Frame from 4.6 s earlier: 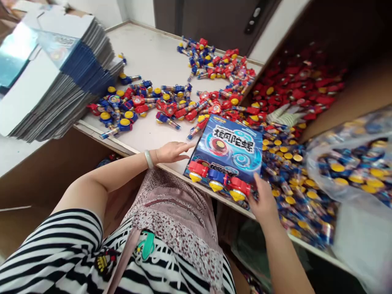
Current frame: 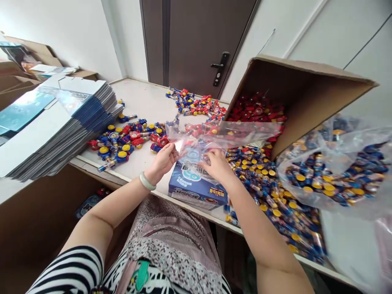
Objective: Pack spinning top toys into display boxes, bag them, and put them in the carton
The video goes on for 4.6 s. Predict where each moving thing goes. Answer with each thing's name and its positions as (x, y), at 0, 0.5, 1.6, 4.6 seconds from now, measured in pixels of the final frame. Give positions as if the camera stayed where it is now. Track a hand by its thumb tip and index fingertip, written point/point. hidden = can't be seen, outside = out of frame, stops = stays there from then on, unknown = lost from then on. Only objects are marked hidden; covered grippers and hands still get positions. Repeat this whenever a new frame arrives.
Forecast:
clear plastic bag: (217, 137) (205, 145) (197, 146) (205, 137)
left hand: (176, 142)/(173, 146) (190, 150)/(192, 138) (184, 141)/(179, 138) (181, 153)/(182, 150)
right hand: (199, 162)/(203, 156) (200, 155)/(195, 154) (213, 159)/(221, 157) unknown

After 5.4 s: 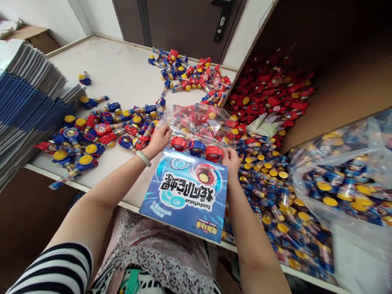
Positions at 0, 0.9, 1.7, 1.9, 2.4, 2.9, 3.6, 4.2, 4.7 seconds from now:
blue display box filled with spinning tops: (189, 188) (189, 188) (189, 188) (189, 188) (183, 190) (181, 190) (179, 203) stops
clear plastic bag: (199, 129) (192, 147) (185, 183) (184, 188) (184, 181) (181, 181) (178, 191) (182, 194) (181, 202)
left hand: (171, 131)/(170, 134) (145, 186)/(150, 185) (126, 225)/(131, 230) (126, 227)/(130, 230) (142, 201)/(147, 189) unknown
right hand: (223, 146)/(221, 150) (222, 215)/(217, 211) (214, 258)/(209, 260) (211, 260)/(207, 261) (210, 224)/(206, 208) (210, 229)/(205, 233) (198, 237)/(201, 232) (200, 248)/(195, 243) (201, 265)/(211, 257)

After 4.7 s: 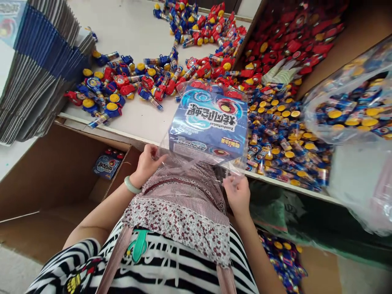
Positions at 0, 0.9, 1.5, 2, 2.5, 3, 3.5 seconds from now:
clear plastic bag: (207, 135) (208, 136) (196, 130) (201, 137) (195, 135) (204, 142) (206, 139)
left hand: (162, 154)/(154, 150) (143, 131)/(148, 143) (146, 149)/(149, 150) (135, 146)/(134, 149) (142, 149)/(137, 149) (126, 162)/(125, 160) (151, 155)/(158, 154)
right hand: (225, 179)/(232, 176) (260, 164)/(259, 179) (142, 142)/(147, 147) unknown

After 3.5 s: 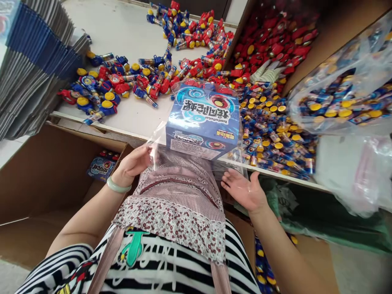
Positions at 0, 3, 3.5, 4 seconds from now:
blue display box filled with spinning tops: (203, 119) (209, 99) (158, 102) outside
clear plastic bag: (201, 131) (211, 106) (172, 104) (90, 101)
right hand: (254, 167)/(229, 171) (234, 109)/(217, 111) unknown

